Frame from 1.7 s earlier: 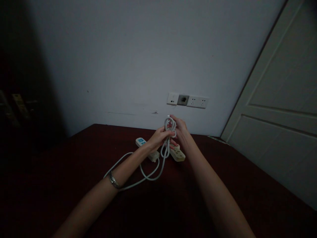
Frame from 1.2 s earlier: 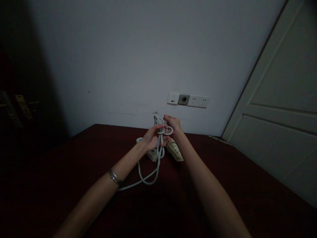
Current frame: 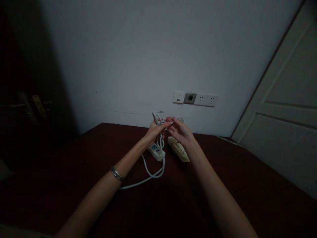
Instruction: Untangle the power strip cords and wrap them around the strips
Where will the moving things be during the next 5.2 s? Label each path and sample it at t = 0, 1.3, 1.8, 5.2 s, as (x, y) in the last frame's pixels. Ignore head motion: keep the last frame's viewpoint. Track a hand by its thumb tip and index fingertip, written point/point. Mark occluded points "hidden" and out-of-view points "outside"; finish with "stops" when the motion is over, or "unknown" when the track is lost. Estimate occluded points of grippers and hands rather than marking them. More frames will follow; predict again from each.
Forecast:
left hand: (171, 123)/(166, 121) (166, 121)/(165, 121) (171, 128)/(171, 120) (177, 135)/(177, 144)
right hand: (173, 119)/(171, 119) (176, 112)/(171, 117) (180, 110)/(177, 117) unknown

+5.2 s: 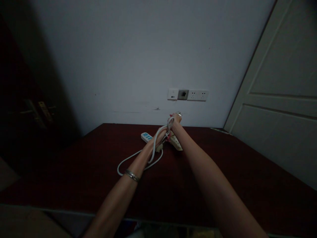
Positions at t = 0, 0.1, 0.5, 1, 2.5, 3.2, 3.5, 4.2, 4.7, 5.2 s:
white and blue power strip with cord: (150, 140) (150, 140) (153, 143) (155, 144) (152, 141) (151, 141) (156, 140) stops
left hand: (171, 127)/(171, 134) (171, 128)/(170, 136) (168, 128)/(169, 139) (157, 133)/(158, 137) (124, 164)/(121, 165) (154, 119)/(156, 116) (157, 111)/(157, 110) (166, 122)/(164, 116) (174, 133)/(176, 135) (161, 121)/(164, 124)

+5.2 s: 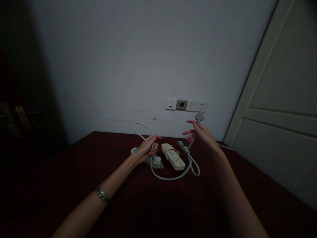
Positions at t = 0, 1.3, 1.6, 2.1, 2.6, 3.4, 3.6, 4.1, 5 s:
white and blue power strip with cord: (150, 159) (146, 155) (145, 155) (143, 157) (139, 162) (145, 160) (145, 160) (145, 161) (142, 157)
left hand: (157, 136)/(161, 139) (168, 161)/(166, 168) (169, 163)/(170, 169) (163, 165)/(167, 166) unknown
right hand: (192, 122)/(187, 122) (255, 124)/(256, 123) (219, 111)/(216, 110) (136, 92)/(137, 93) (174, 146)/(165, 151) (188, 154)/(184, 153) (192, 147)/(188, 143) (200, 149)/(196, 142) (200, 135)/(199, 131)

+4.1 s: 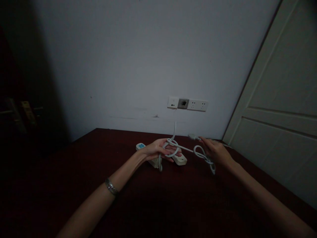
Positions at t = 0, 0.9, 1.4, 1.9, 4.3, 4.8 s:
left hand: (170, 156)/(178, 145) (180, 163)/(186, 167) (184, 160)/(179, 163) (170, 145)/(173, 149) (163, 140)/(161, 141) (163, 140)/(163, 140)
right hand: (202, 145)/(198, 138) (202, 133)/(201, 128) (192, 103)/(190, 104) (193, 125)/(185, 128) unknown

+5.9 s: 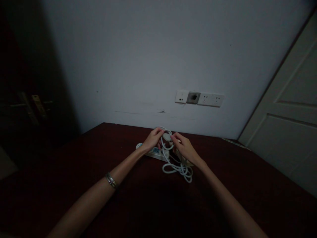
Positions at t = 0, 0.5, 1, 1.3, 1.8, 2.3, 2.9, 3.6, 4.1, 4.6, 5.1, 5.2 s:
left hand: (166, 131)/(165, 133) (165, 134)/(169, 132) (169, 139)/(169, 133) (170, 137)/(171, 133) (159, 140)/(164, 139) (155, 114)/(157, 115) (160, 96)/(158, 102) (137, 100)/(136, 107) (140, 105)/(143, 108) (142, 110)/(151, 112) (160, 126)/(163, 120) (163, 127)/(165, 125)
right hand: (171, 137)/(172, 142) (173, 137)/(172, 130) (174, 135)/(174, 135) (169, 137)/(174, 139) (167, 146)/(167, 149) (164, 150)/(163, 151) (170, 143)/(164, 136) (175, 145)/(171, 141) (175, 145)/(174, 141) (174, 141)/(175, 137) (176, 137)/(180, 135) (175, 136)/(179, 135)

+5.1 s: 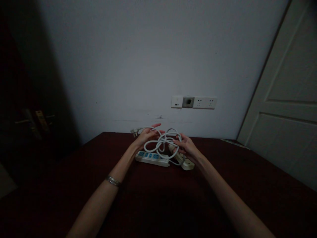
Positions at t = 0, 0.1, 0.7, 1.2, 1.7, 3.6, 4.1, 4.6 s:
left hand: (158, 132)/(160, 126) (160, 132)/(162, 130) (152, 128)/(155, 127) (145, 132)/(150, 127) (123, 118)/(123, 117) unknown
right hand: (173, 141)/(177, 139) (172, 140)/(176, 139) (171, 138)/(169, 137) (174, 139)/(172, 139) (172, 144)/(169, 143) (170, 153)/(169, 157) (170, 171)/(167, 175) (179, 133)/(169, 142)

